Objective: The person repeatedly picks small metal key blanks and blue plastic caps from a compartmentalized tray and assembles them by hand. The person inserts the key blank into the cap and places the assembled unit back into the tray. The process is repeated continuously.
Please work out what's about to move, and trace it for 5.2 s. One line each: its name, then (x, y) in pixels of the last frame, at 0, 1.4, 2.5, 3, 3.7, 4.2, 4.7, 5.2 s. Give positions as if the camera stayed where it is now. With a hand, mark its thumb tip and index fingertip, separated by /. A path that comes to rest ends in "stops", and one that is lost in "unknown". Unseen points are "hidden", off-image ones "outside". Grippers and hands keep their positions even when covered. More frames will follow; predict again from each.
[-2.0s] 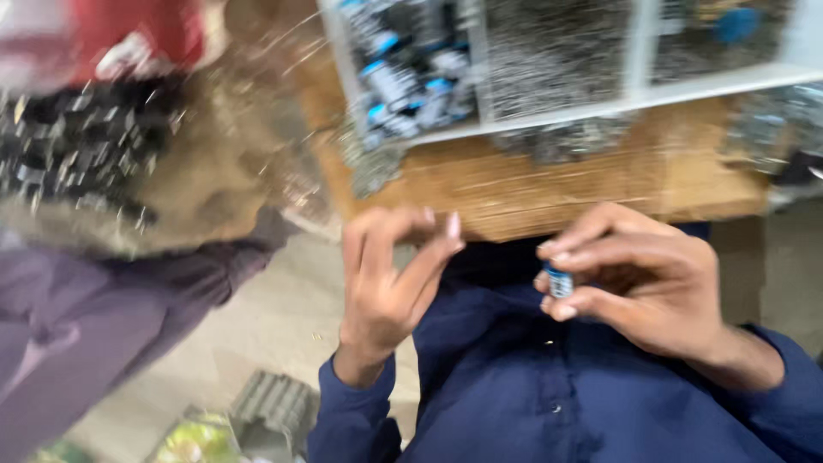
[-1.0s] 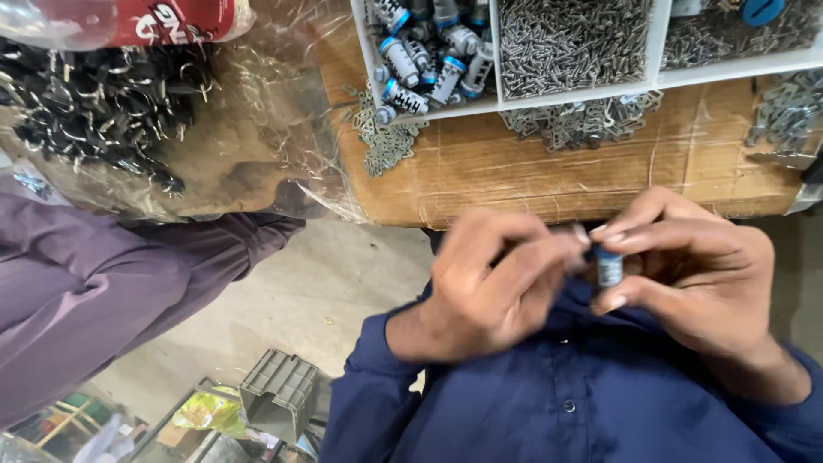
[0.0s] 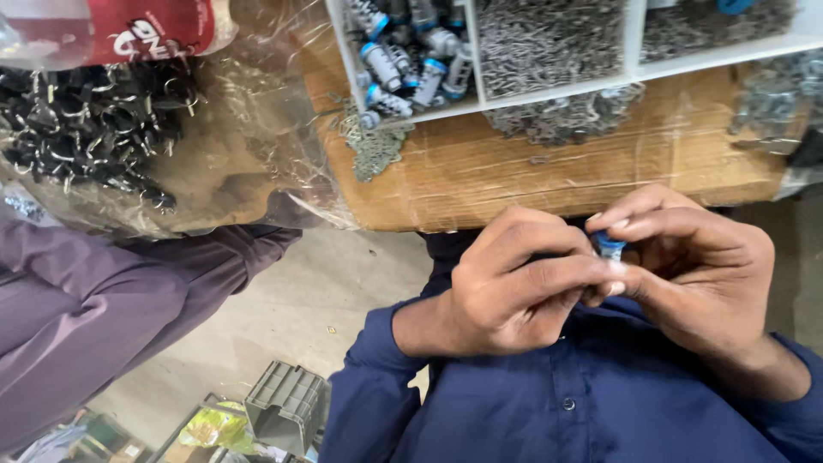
blue-capped lock cylinder: (611, 250) (684, 239) (661, 232) outside (590, 260) hidden hidden hidden
black-headed keys on a ring: (808, 161) (808, 161) (808, 161) (808, 161) (529, 282) hidden hidden hidden
left hand: (574, 276)/(598, 269) (581, 223)/(610, 198) (627, 263)/(672, 251) (769, 198)/(805, 164) (548, 285)/(549, 273) (436, 31)/outside (549, 56)/(543, 18) outside
right hand: (612, 267)/(616, 226) (673, 263)/(698, 214) (652, 265)/(669, 213) (739, 275)/(751, 224) (604, 262)/(594, 249) (689, 146)/(690, 86) outside outside

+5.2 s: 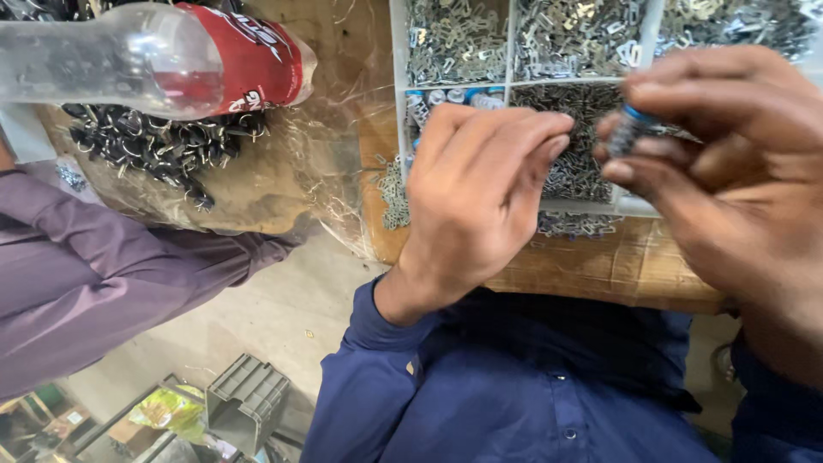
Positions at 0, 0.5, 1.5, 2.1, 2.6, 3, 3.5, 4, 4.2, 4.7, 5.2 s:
blue-capped lock cylinder: (629, 130) (625, 143) (625, 150) (659, 110) (638, 140) (660, 107) (646, 136) (639, 144) (629, 148) (653, 118) (642, 139)
left hand: (568, 145)/(561, 127) (593, 150)/(585, 139) (594, 168)/(578, 161) (568, 145)/(556, 139) (603, 163)/(596, 146) (577, 148)/(569, 125) (601, 159)/(584, 146) (595, 163)/(571, 152) (594, 165)/(572, 161) (583, 145)/(575, 131) (604, 154)/(607, 138)
right hand: (626, 145)/(647, 99) (614, 161)/(649, 117) (622, 169)/(649, 143) (636, 141)/(663, 88) (634, 157)/(677, 116) (633, 141)/(681, 83) (630, 162)/(670, 115) (626, 163)/(654, 135) (620, 172)/(651, 144) (642, 147)/(680, 84) (629, 164)/(674, 126)

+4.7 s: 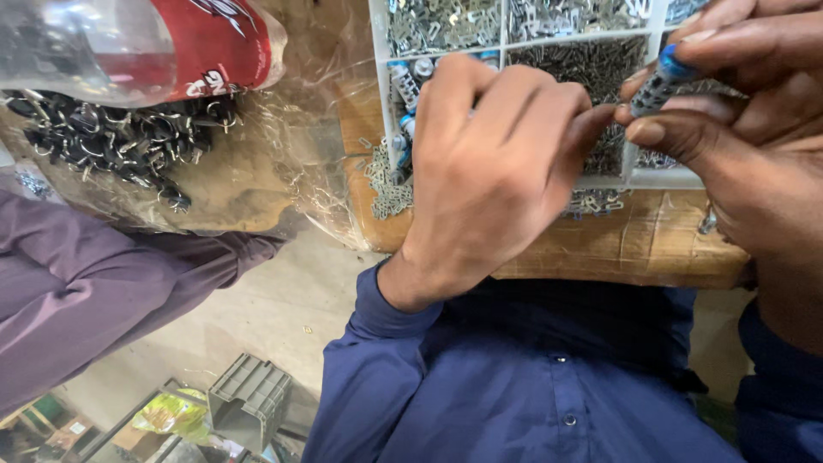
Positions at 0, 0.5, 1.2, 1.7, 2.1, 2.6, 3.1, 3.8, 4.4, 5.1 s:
blue-capped lock cylinder: (658, 84) (648, 107) (669, 83) (651, 107) (640, 171) (755, 325) (680, 306) outside (819, 279) (699, 275)
black-headed keys on a ring: hidden hidden hidden hidden hidden hidden hidden (810, 270) (775, 236) (775, 236)
left hand: (588, 114)/(579, 98) (612, 121)/(618, 103) (596, 122)/(588, 104) (625, 127)/(615, 107) (619, 161)/(601, 152) (822, 259)/outside unknown
right hand: (647, 117)/(689, 44) (633, 136)/(685, 90) (643, 119)/(694, 50) (632, 134)/(688, 85) (632, 168)/(688, 140) (726, 342)/(780, 329) (668, 330)/(703, 301) outside (792, 302)/outside (705, 291)/(726, 272)

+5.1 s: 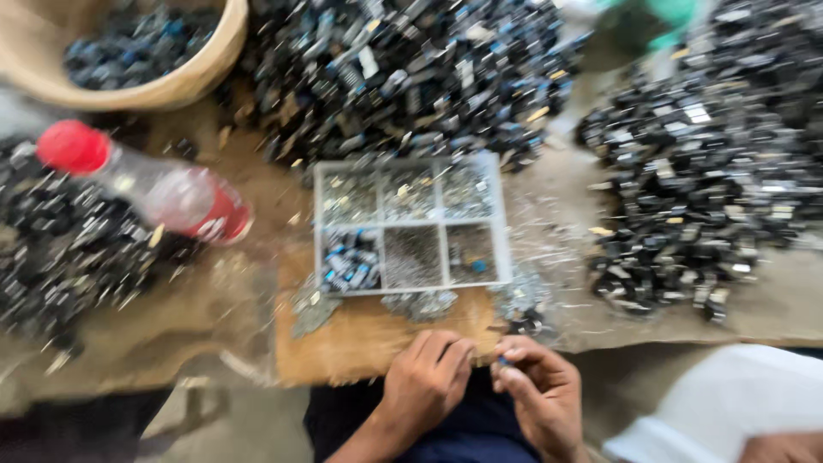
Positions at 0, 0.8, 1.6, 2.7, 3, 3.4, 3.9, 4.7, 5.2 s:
blue-capped lock cylinder: (500, 365) (485, 368) (497, 413) (517, 406) (502, 399) (461, 395) (447, 400) (434, 397) (466, 412)
left hand: (467, 358)/(468, 347) (470, 369)/(469, 352) (442, 383)/(447, 364) (475, 380)/(474, 342) (449, 404)/(458, 382) (445, 402)/(449, 387) (401, 392)/(392, 361) (409, 422)/(417, 403) (427, 378)/(418, 345)
right hand: (507, 376)/(511, 358) (493, 379)/(496, 363) (495, 427)/(497, 394) (513, 425)/(521, 393) (499, 418)/(508, 383) (460, 417)/(464, 381) (444, 423)/(447, 387) (438, 426)/(438, 392) (466, 426)/(468, 393)

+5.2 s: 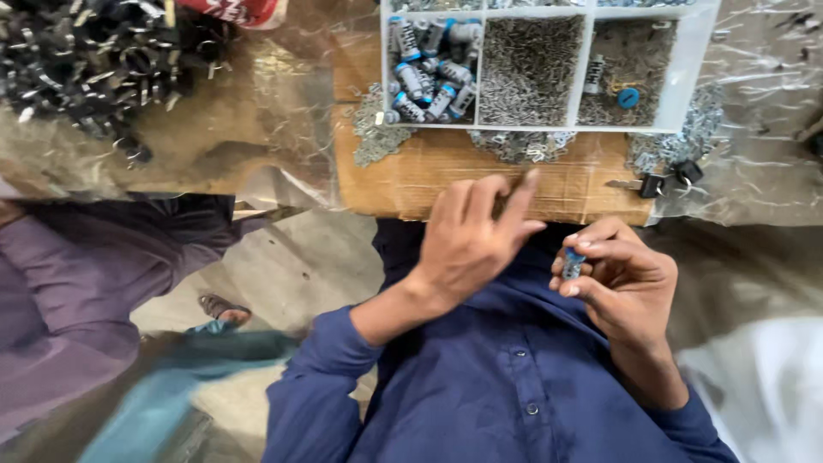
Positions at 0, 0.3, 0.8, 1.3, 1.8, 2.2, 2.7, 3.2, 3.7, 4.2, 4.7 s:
blue-capped lock cylinder: (572, 265) (559, 250) (562, 235) (562, 238) (654, 256) (645, 254) (601, 233) (531, 215) (499, 236) (558, 199) (534, 268)
left hand: (531, 220)/(529, 178) (498, 238)/(512, 224) (550, 233)/(549, 220) (547, 242)/(566, 228) (619, 200)/(645, 154) (606, 220)/(625, 173) (516, 207)/(534, 191) (508, 232)/(525, 215) (476, 248)/(468, 228) (423, 198)/(402, 164) (470, 256)/(465, 249)
right hand: (567, 279)/(582, 245) (554, 266)/(568, 233) (558, 256)/(574, 220) (557, 257)/(568, 219) (641, 274)/(659, 242) (636, 273)/(659, 241) (593, 250)/(613, 214) (528, 240)/(534, 204) (507, 253)/(504, 217) (564, 211)/(567, 197) (541, 257)/(548, 241)

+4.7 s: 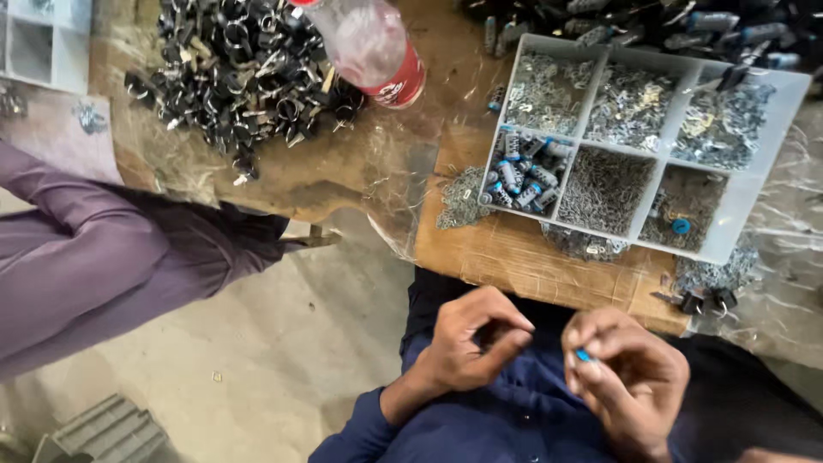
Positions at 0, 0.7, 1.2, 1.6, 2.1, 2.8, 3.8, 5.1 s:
blue-capped lock cylinder: (584, 356) (599, 326) (603, 320) (573, 366) (598, 314) (554, 315) (561, 308) (519, 368)
left hand: (528, 332)/(524, 324) (534, 374)/(534, 359) outside outside (532, 406)/(540, 388) (501, 274)/(486, 229) (537, 320)/(549, 311) (502, 268)/(505, 249)
right hand: (592, 349)/(600, 336) (601, 341)/(609, 327) (593, 334)/(599, 323) (579, 376)/(585, 363) (601, 327)/(608, 314) (549, 332)/(563, 298) (554, 329)/(566, 298) (522, 352)/(524, 343)

